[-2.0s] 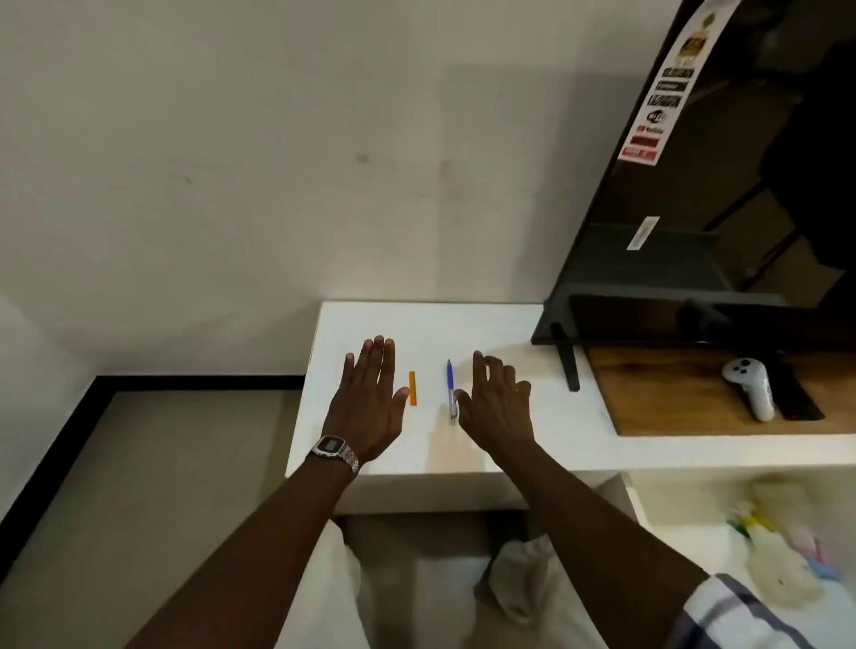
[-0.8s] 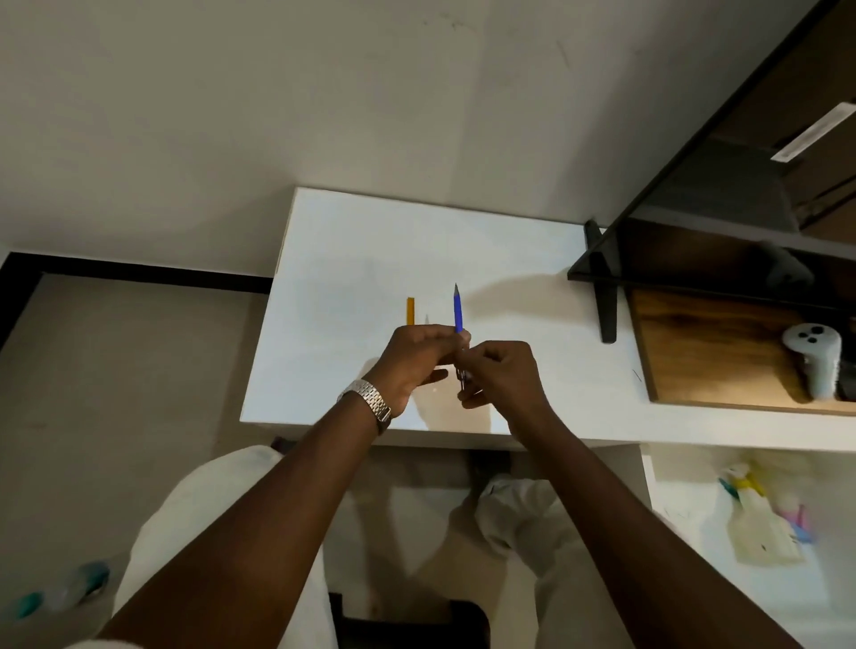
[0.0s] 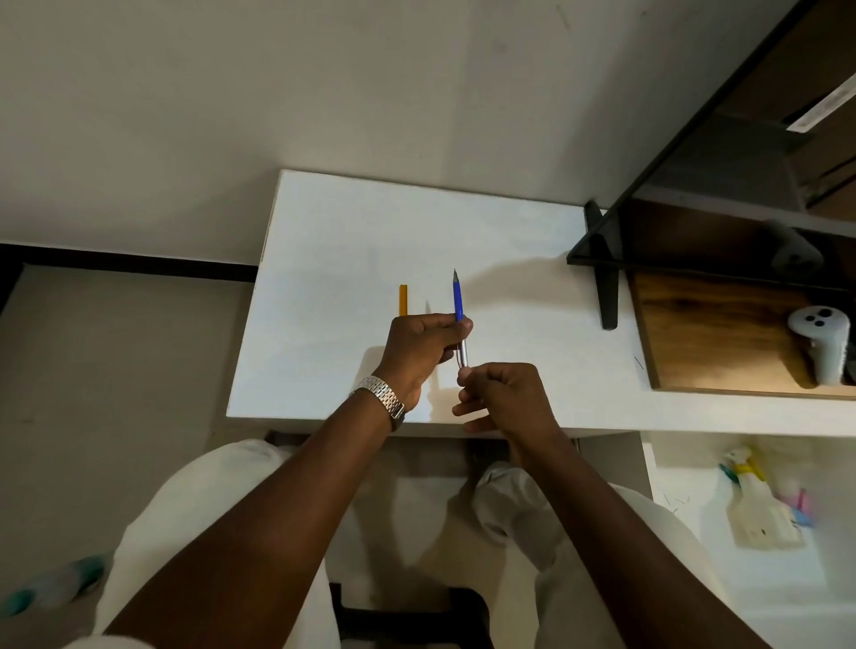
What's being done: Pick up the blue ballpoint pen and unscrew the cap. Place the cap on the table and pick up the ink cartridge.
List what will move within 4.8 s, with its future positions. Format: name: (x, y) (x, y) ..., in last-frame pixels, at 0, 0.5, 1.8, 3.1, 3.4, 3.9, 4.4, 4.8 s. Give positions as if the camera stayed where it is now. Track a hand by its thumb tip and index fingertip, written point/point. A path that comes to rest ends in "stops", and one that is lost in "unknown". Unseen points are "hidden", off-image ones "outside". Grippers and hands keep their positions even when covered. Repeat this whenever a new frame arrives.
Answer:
blue and silver pen: (459, 318) (455, 312) (442, 297) (430, 289) (433, 292) (441, 307) (447, 323) (446, 320)
small silver pen cap: (464, 371) hidden (493, 313) stops
tiny eraser plug: hidden (466, 364) (455, 347) hidden hidden hidden hidden hidden
left hand: (466, 321)/(464, 320) (462, 314)/(460, 312) (454, 297)/(449, 297) (448, 292)/(443, 292) (448, 294)/(443, 294) (458, 313)/(453, 311) (450, 326)/(453, 335) (445, 319)/(451, 331)
right hand: (463, 368)/(455, 382) (464, 381)/(456, 397) (490, 322)/(489, 331) (499, 331)/(498, 338) (499, 331)/(497, 339) (453, 336)/(449, 334) (459, 344)/(457, 348) (462, 335)/(461, 343)

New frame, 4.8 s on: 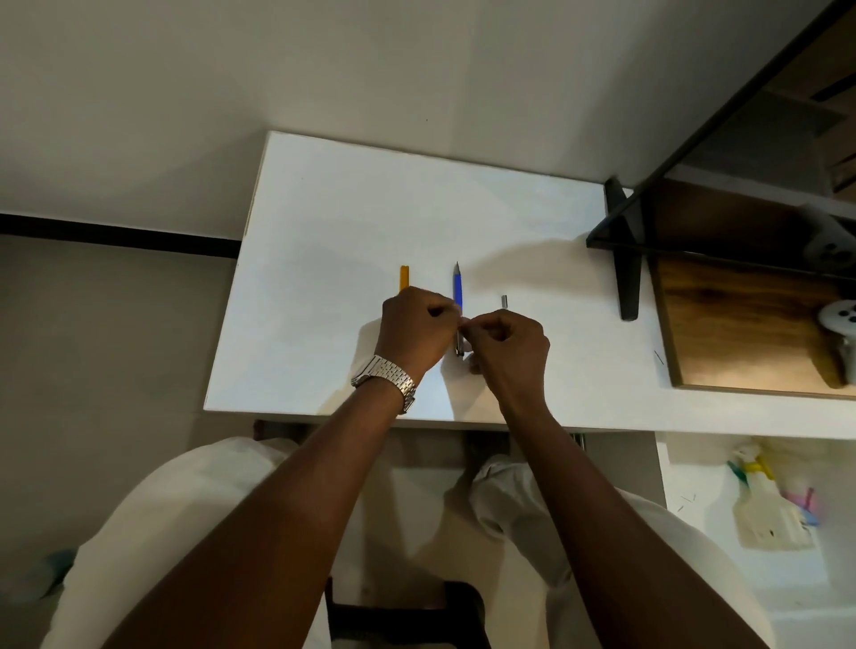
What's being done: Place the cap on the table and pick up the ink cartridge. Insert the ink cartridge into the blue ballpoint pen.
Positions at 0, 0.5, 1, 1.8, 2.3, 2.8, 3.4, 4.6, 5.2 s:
blue and silver pen: (459, 309) (409, 302) (409, 302) (409, 302) (409, 302) (409, 302) (409, 302) (466, 313) (529, 290)
thin dark refill lead: hidden hidden hidden hidden hidden hidden (428, 358) (519, 330) (520, 331)
left hand: (451, 305)/(457, 319) (365, 241)/(372, 242) (399, 280)/(394, 292) (398, 264)/(397, 267) (403, 264)/(401, 266) (415, 273)/(419, 267) (408, 263)/(408, 262) (480, 312)/(445, 312) (496, 290)/(496, 299)
right hand: (469, 324)/(468, 333) (391, 304)/(413, 320) (398, 306)/(411, 332) (406, 343)/(397, 347) (407, 327)/(402, 339) (428, 313)/(409, 306) (434, 378)/(430, 368) (535, 355)/(537, 338) (530, 347)/(538, 336)

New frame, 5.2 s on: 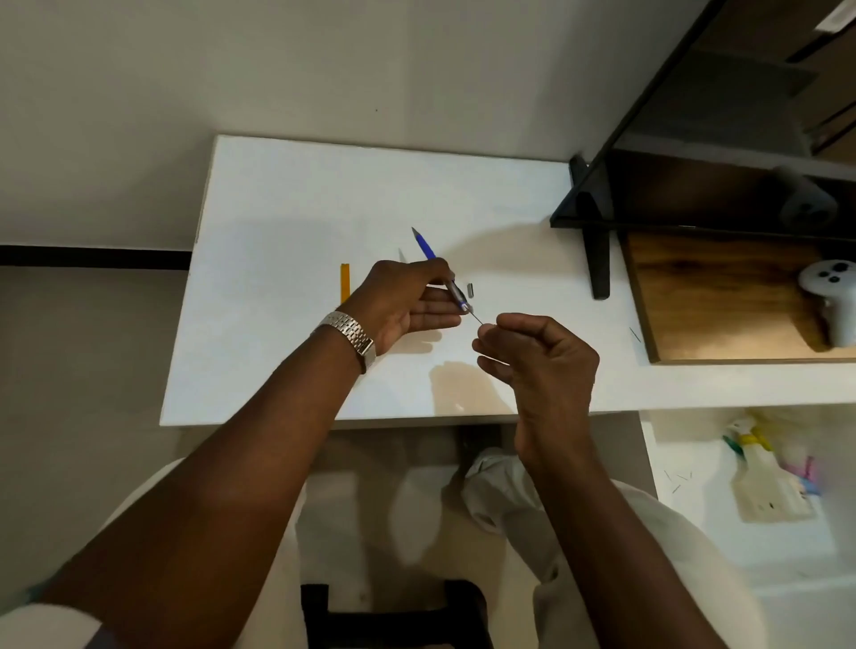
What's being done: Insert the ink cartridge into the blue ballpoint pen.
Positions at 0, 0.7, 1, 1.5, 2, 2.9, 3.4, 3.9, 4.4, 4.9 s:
blue and silver pen: (440, 269) (452, 278) (452, 278) (451, 283) (421, 271) (405, 265) (403, 264) stops
tiny eraser plug: (470, 309) (470, 309) (470, 309) (470, 309) (470, 309) (438, 305) (437, 302) stops
left hand: (453, 278)/(455, 288) (466, 287)/(467, 296) (464, 285)/(467, 292) (462, 287)/(465, 297) (436, 277)/(437, 284) (424, 269)/(426, 277) stops
right hand: (488, 334)/(496, 322) (482, 331)/(495, 322) (479, 317)/(481, 308) (476, 318)/(477, 309) (486, 319)/(485, 311) (444, 309)/(441, 319) (445, 308)/(441, 320) (445, 305)/(440, 317) (453, 291)/(449, 294) (465, 297)/(478, 316)

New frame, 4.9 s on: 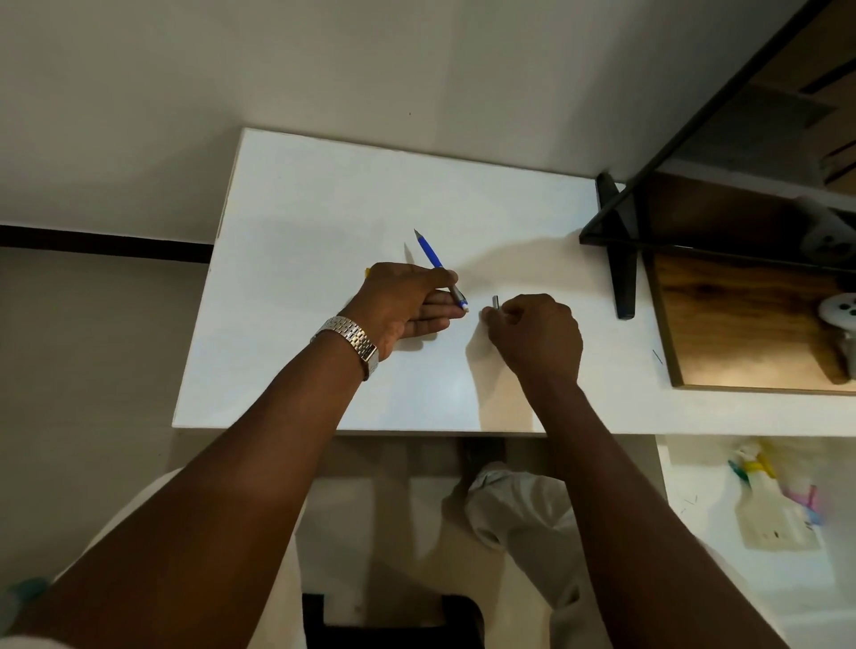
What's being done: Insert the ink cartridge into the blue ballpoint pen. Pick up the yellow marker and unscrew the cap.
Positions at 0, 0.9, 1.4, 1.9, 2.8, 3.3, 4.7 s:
blue and silver pen: (441, 269) (424, 260) (426, 264) (432, 265) (449, 300) (451, 304) (426, 289)
small silver pen cap: (496, 302) (475, 295) (467, 302) (465, 307) (461, 339) (459, 355) hidden
left hand: (456, 275)/(452, 283) (448, 268)/(446, 276) (449, 270)/(447, 276) (452, 269)/(452, 278) (454, 308)/(450, 319) (449, 315)/(454, 323) (375, 265)/(364, 260)
right hand: (492, 309)/(503, 329) (481, 304)/(479, 299) (473, 310)/(468, 310) (470, 311)/(463, 305) (463, 327)/(462, 318) (469, 328)/(461, 320) (381, 332)/(386, 331)

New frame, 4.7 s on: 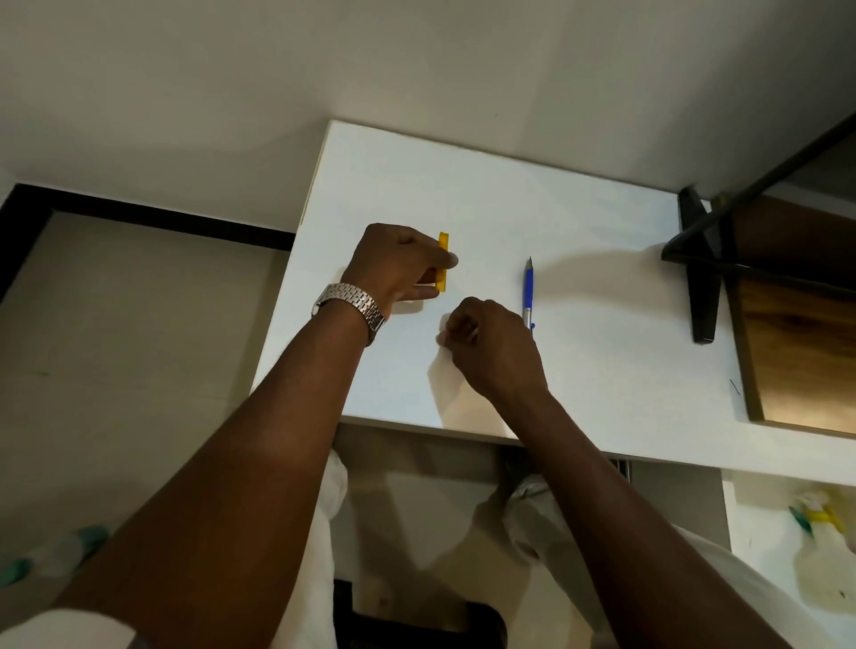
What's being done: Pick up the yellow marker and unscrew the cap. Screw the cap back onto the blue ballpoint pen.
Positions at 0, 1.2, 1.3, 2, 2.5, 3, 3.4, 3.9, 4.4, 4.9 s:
blue and silver pen: (528, 302) (528, 302) (528, 302) (528, 302) (528, 302) (528, 302) (529, 307) (544, 298) (591, 298) (589, 315)
small silver pen cap: hidden hidden hidden hidden hidden hidden (526, 360) (562, 311) (609, 246) (584, 248)
yellow refill tube: (443, 262) (465, 265) (466, 271) (468, 274) (463, 296) (467, 292) (489, 288) stops
small orange tube cap: hidden (468, 298) (468, 305) (472, 300) (467, 309) (463, 318) (460, 325) hidden hidden hidden
left hand: (453, 263)/(440, 257) (476, 266)/(465, 258) (478, 273)/(468, 263) (481, 273)/(469, 277) (461, 307)/(455, 307) (457, 313)/(454, 307) (481, 282)/(470, 278) (516, 303)/(534, 270) (588, 296)/(584, 296) (582, 297)/(585, 302)
right hand: (448, 330)/(453, 330) (470, 299)/(488, 281) (472, 308)/(487, 285) (477, 301)/(485, 290) (467, 325)/(462, 329) (468, 320)/(467, 323) (517, 318)/(552, 336) (539, 325)/(563, 339) (594, 264)/(599, 252) (587, 267)/(578, 240)

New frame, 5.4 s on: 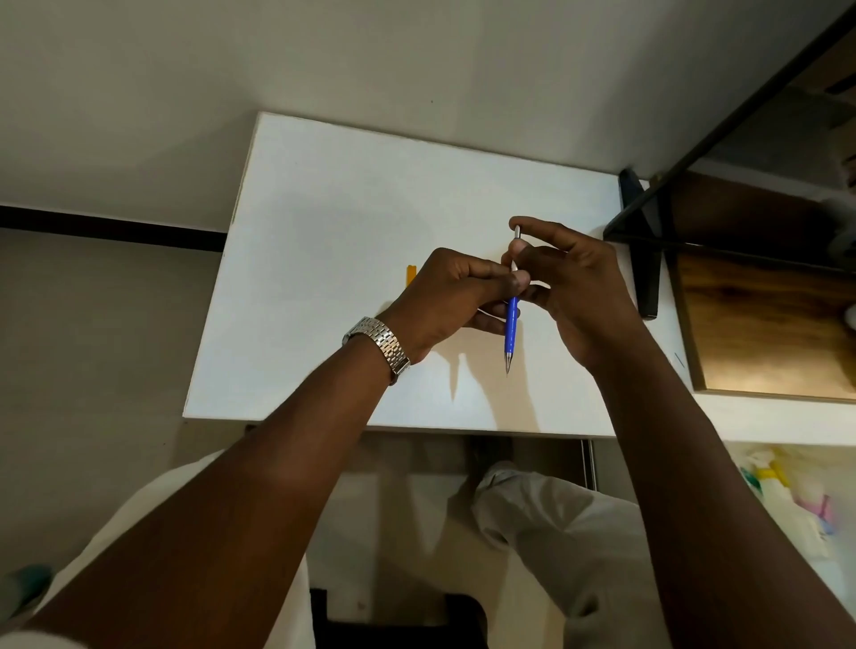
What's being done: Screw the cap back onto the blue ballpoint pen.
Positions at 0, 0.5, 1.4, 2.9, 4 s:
blue and silver pen: (514, 300) (512, 302) (509, 301) (481, 307) (468, 319)
small silver pen cap: (518, 231) (518, 236) (517, 232) (496, 254) (467, 266)
left hand: (516, 280)/(520, 285) (517, 281)/(522, 286) (513, 276)/(519, 282) (484, 318)/(476, 314) (476, 305)/(467, 303)
right hand: (524, 253)/(512, 227) (522, 251)/(512, 231) (518, 246)/(510, 230) (492, 282)/(488, 277) (483, 298)/(477, 292)

